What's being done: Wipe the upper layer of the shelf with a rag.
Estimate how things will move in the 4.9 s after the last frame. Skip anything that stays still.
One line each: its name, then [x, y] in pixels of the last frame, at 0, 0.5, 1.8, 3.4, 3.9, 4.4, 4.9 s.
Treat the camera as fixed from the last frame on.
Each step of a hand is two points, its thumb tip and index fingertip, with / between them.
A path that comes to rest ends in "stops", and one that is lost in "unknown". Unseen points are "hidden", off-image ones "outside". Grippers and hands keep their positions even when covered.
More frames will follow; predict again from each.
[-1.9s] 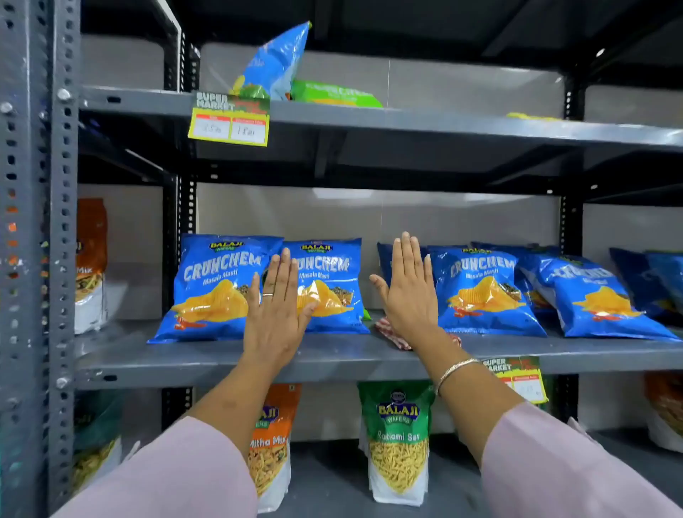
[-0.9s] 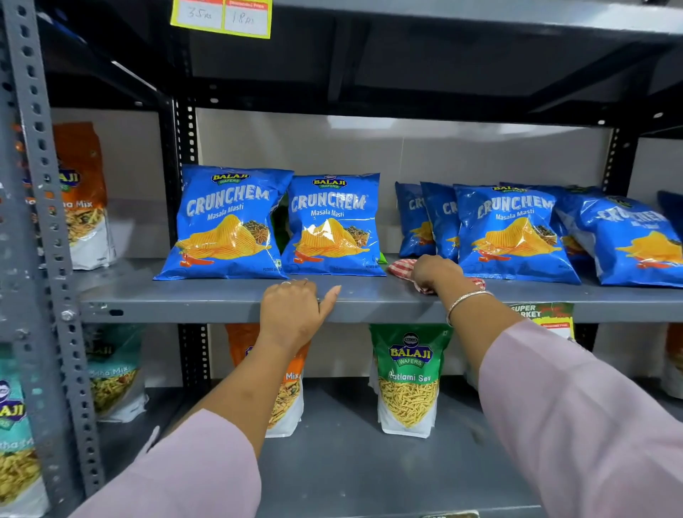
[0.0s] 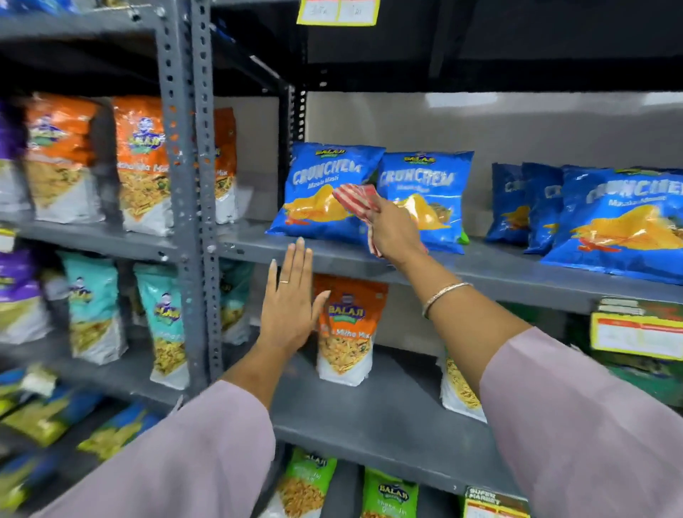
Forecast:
red and white checked rag: [363, 208] [275, 321] [269, 379] [298, 350] [256, 417] [266, 420] [287, 396]
left hand: [324, 288]/[303, 253] [221, 334]/[209, 297] [231, 321]/[211, 290] [227, 322]/[210, 294] [231, 324]/[213, 293] [231, 326]/[213, 293] [231, 326]/[218, 293]
right hand: [370, 216]/[365, 194] [279, 309]/[278, 315] [258, 377]/[253, 369] [272, 342]/[272, 326] [245, 408]/[245, 404] [260, 413]/[251, 420] [278, 395]/[287, 374]

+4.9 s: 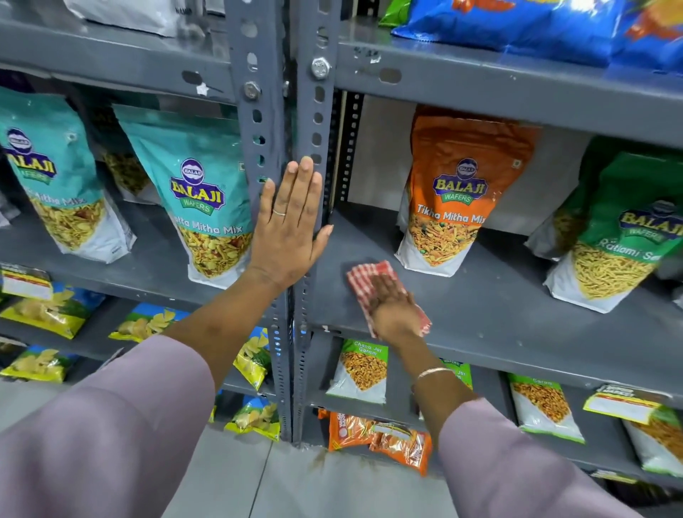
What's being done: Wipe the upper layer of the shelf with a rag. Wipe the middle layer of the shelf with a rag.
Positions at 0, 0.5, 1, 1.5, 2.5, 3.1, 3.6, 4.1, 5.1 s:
red and white checked rag: [382, 295] [374, 300] [441, 319] [524, 319] [484, 251] [522, 333] [518, 331] [514, 314] [503, 329]
left hand: [328, 218]/[320, 166] [327, 214]/[314, 161] [443, 253]/[438, 200] [500, 337]/[455, 306] [473, 338]/[446, 318] [475, 341]/[447, 321] [474, 340]/[447, 321] [477, 339]/[449, 316] [463, 349]/[438, 332]
right hand: [373, 295]/[376, 268] [362, 301]/[370, 277] [448, 333]/[432, 312] [516, 324]/[516, 294] [477, 249]/[477, 230] [522, 338]/[497, 321] [521, 331]/[496, 315] [506, 317]/[496, 291] [498, 332]/[497, 297]

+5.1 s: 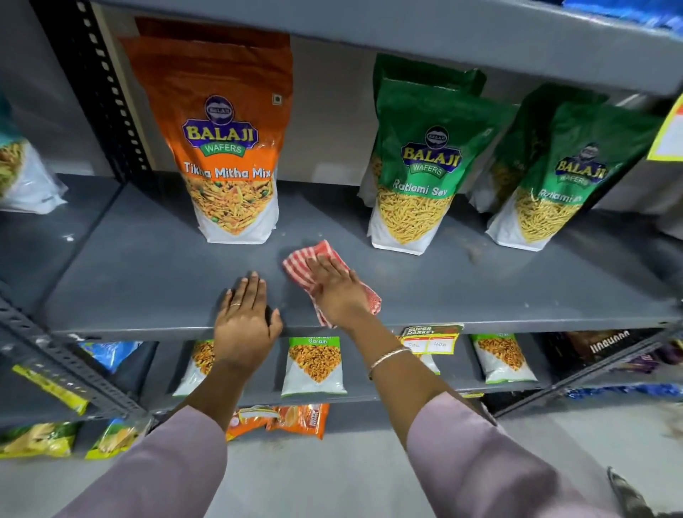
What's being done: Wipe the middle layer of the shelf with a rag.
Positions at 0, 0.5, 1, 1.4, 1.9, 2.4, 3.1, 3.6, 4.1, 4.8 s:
red and white checked rag: [326, 280] [358, 273] [445, 274] [520, 252] [473, 230] [452, 209] [539, 285] [542, 291] [512, 264] [554, 271]
left hand: [272, 312]/[256, 298] [282, 300]/[265, 287] [358, 271]/[326, 258] [462, 287]/[413, 287] [450, 299]/[418, 282] [446, 299]/[417, 282] [446, 301]/[417, 288] [455, 297]/[420, 272] [445, 302]/[416, 288] [445, 303]/[415, 289]
right hand: [320, 285]/[316, 247] [344, 281]/[334, 247] [447, 272]/[433, 255] [513, 254]/[511, 229] [467, 237]/[473, 206] [446, 201]/[443, 197] [529, 283]/[513, 288] [535, 292]/[512, 292] [502, 263]/[493, 236] [547, 262]/[549, 242]

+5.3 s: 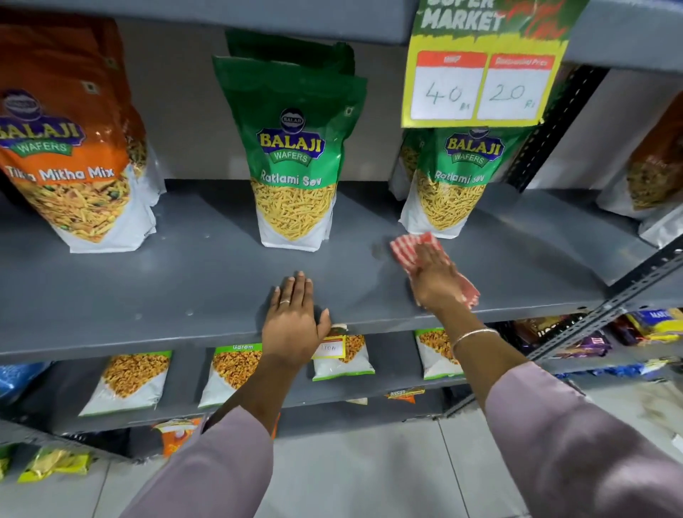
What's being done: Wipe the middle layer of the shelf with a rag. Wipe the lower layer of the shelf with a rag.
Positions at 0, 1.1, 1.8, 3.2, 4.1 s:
red and white checked rag: [430, 268] [537, 248] [545, 228] [508, 227] [532, 215]
left hand: [321, 314]/[301, 301] [506, 289]/[450, 271] [491, 287]/[446, 285] stops
right hand: [420, 265]/[413, 236] [522, 248]/[513, 236] [541, 236]/[536, 210] [502, 223]/[487, 205] [521, 207]/[532, 197]

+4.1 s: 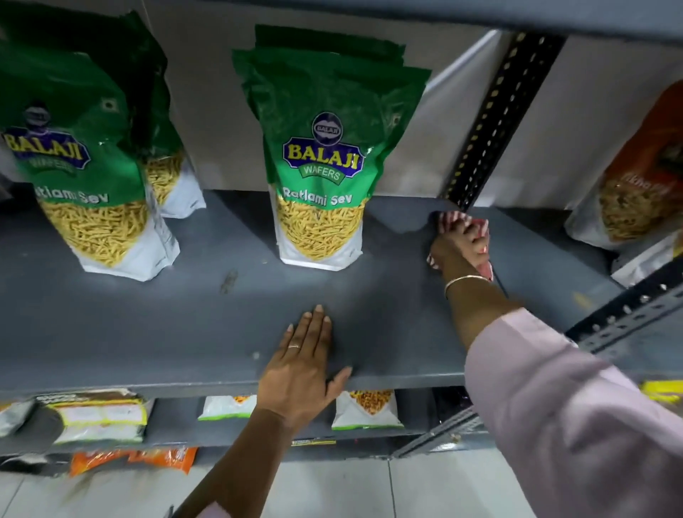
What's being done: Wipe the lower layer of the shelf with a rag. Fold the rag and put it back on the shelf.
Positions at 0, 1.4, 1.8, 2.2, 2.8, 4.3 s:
red and white checked rag: [463, 241] [432, 319] [471, 289] [388, 355] [376, 352] hidden
left hand: [345, 347]/[315, 334] [346, 361]/[318, 320] [344, 362]/[318, 334] [348, 353]/[323, 320] [348, 314]/[330, 317] unknown
right hand: [447, 232]/[466, 219] [427, 334]/[415, 302] [462, 291]/[470, 276] [387, 364]/[363, 343] [386, 320]/[396, 326] unknown

